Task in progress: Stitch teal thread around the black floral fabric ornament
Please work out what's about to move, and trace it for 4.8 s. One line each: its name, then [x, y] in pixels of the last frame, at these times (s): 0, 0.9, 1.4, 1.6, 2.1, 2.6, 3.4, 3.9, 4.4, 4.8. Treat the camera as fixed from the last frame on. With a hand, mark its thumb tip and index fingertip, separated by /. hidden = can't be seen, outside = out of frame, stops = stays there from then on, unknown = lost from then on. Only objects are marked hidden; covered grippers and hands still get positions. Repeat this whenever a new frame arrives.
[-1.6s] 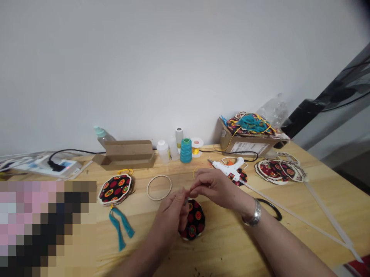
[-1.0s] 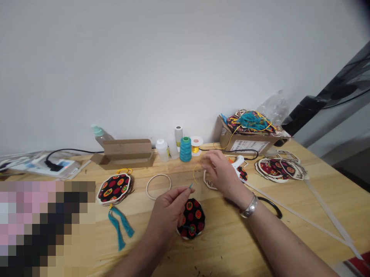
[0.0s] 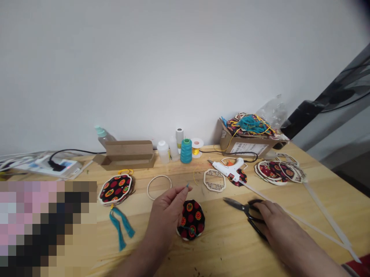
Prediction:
black scissors: [249, 212] [222, 230] [212, 223] [212, 223] [212, 221] [217, 247] [259, 218] stops
teal thread strand: [188, 187] [183, 198] [188, 204] [188, 204] [188, 203] [173, 192] [175, 202] [179, 206] [186, 204] [184, 196]
left hand: [190, 188]/[192, 189] [185, 202]/[188, 200] [191, 209]/[195, 206] [190, 209]/[195, 205] [190, 208]/[195, 205] [175, 196]/[178, 196] [162, 192]/[182, 192] [166, 198]/[184, 192] [188, 207]/[195, 212] [182, 202]/[187, 208]
right hand: [259, 219]/[250, 208] [220, 244]/[220, 247] [205, 234]/[216, 239] [206, 232]/[219, 239] [205, 234]/[218, 239] [224, 260]/[232, 256] [223, 208]/[219, 208] [179, 211]/[181, 218] [188, 202]/[189, 207] [195, 186]/[196, 191]

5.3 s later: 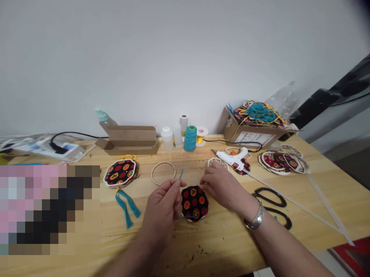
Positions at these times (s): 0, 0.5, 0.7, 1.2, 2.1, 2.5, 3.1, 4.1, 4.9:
teal thread strand: [181, 176] [182, 175] [181, 174] [181, 173] [181, 175] [187, 177] [190, 180] [193, 183] [201, 181]
left hand: [182, 181]/[185, 185] [182, 180]/[185, 186] [181, 180]/[185, 185] [183, 182]/[186, 183] [182, 181]/[187, 186] [187, 183]/[191, 190] [191, 185]/[193, 200] [193, 188]/[196, 197] [191, 189]/[197, 195]
right hand: [202, 185]/[203, 189] [202, 186]/[202, 190] [203, 181]/[203, 186] [200, 181]/[200, 185] [200, 170]/[200, 174] [194, 182]/[193, 181] [193, 189]/[194, 193] [193, 186]/[189, 182] [224, 162]/[223, 170]

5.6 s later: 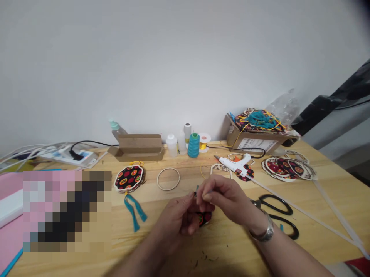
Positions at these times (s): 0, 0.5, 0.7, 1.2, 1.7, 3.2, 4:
teal thread strand: [197, 192] [194, 204] [191, 198] [192, 190] [198, 192] stops
left hand: [197, 192]/[207, 209] [194, 191]/[202, 199] [194, 191]/[198, 196] [195, 191]/[197, 198] [201, 198]/[200, 211] [199, 195]/[205, 197] [200, 194]/[205, 194]
right hand: [205, 196]/[207, 200] [199, 235]/[201, 237] [198, 251]/[200, 251] outside [202, 194]/[194, 174] [197, 199]/[192, 189] [201, 186]/[203, 192]

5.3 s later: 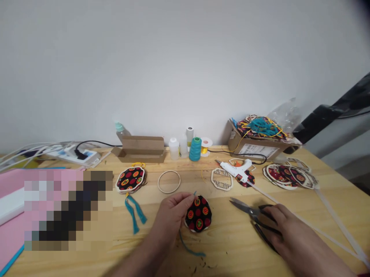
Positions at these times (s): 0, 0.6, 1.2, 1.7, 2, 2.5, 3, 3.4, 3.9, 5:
black scissors: [257, 217] [233, 233] [227, 225] [226, 224] [226, 223] [225, 223] [250, 226] [261, 216] [264, 211] [264, 211]
teal thread strand: [194, 195] [193, 193] [197, 198] [198, 198] [198, 198] [197, 198] [190, 190] [186, 195] [191, 198] [198, 195]
left hand: [197, 195]/[199, 199] [197, 194]/[199, 198] [201, 199]/[205, 204] [200, 199]/[204, 203] [200, 199]/[205, 204] [200, 198]/[204, 203] [188, 187]/[194, 192] [177, 184]/[193, 192] [179, 185]/[199, 194] [196, 196]/[199, 204]
right hand: [270, 228]/[259, 216] [230, 245]/[226, 245] [213, 227]/[222, 238] [212, 226]/[226, 238] [212, 226]/[227, 238] [212, 227]/[225, 237] [257, 240]/[259, 238] [265, 219]/[267, 221] [194, 201]/[190, 186] [202, 188]/[203, 194]

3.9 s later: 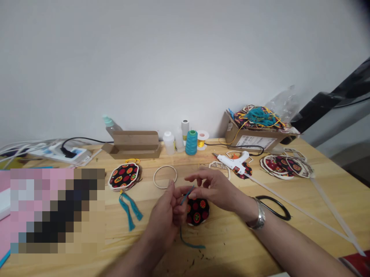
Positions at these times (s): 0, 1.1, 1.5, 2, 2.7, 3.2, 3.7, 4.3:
teal thread strand: [187, 193] [194, 190] [182, 181] [179, 179] [184, 184] [184, 181] [185, 181] [189, 183]
left hand: [175, 181]/[195, 189] [192, 191]/[196, 199] [185, 185]/[187, 188] [184, 184]/[186, 187] [186, 187]/[190, 192] [185, 186]/[193, 190] [187, 185]/[192, 187] [188, 186]/[194, 195]
right hand: [189, 196]/[186, 182] [198, 183]/[199, 188] [198, 194]/[200, 195] [200, 195]/[202, 199] [198, 186]/[196, 190] [192, 195]/[191, 200] [194, 191]/[192, 195] [192, 186]/[189, 185]

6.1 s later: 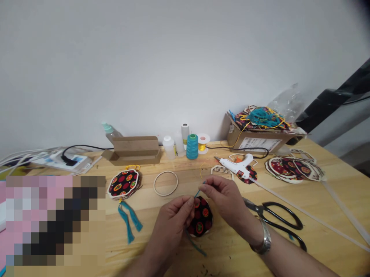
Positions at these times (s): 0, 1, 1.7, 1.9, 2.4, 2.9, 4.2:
teal thread strand: [197, 194] [192, 197] [191, 194] [189, 190] [189, 192] [185, 191] [182, 189]
left hand: [196, 199]/[198, 212] [196, 202]/[206, 211] [192, 197]/[197, 203] [189, 196]/[195, 200] [187, 194]/[193, 199] [186, 192]/[189, 199] [179, 190]/[185, 198]
right hand: [201, 185]/[202, 191] [198, 226]/[197, 235] [195, 259]/[192, 265] [195, 261]/[188, 269] [198, 275]/[192, 276] [196, 251]/[195, 250] [204, 108]/[198, 122]

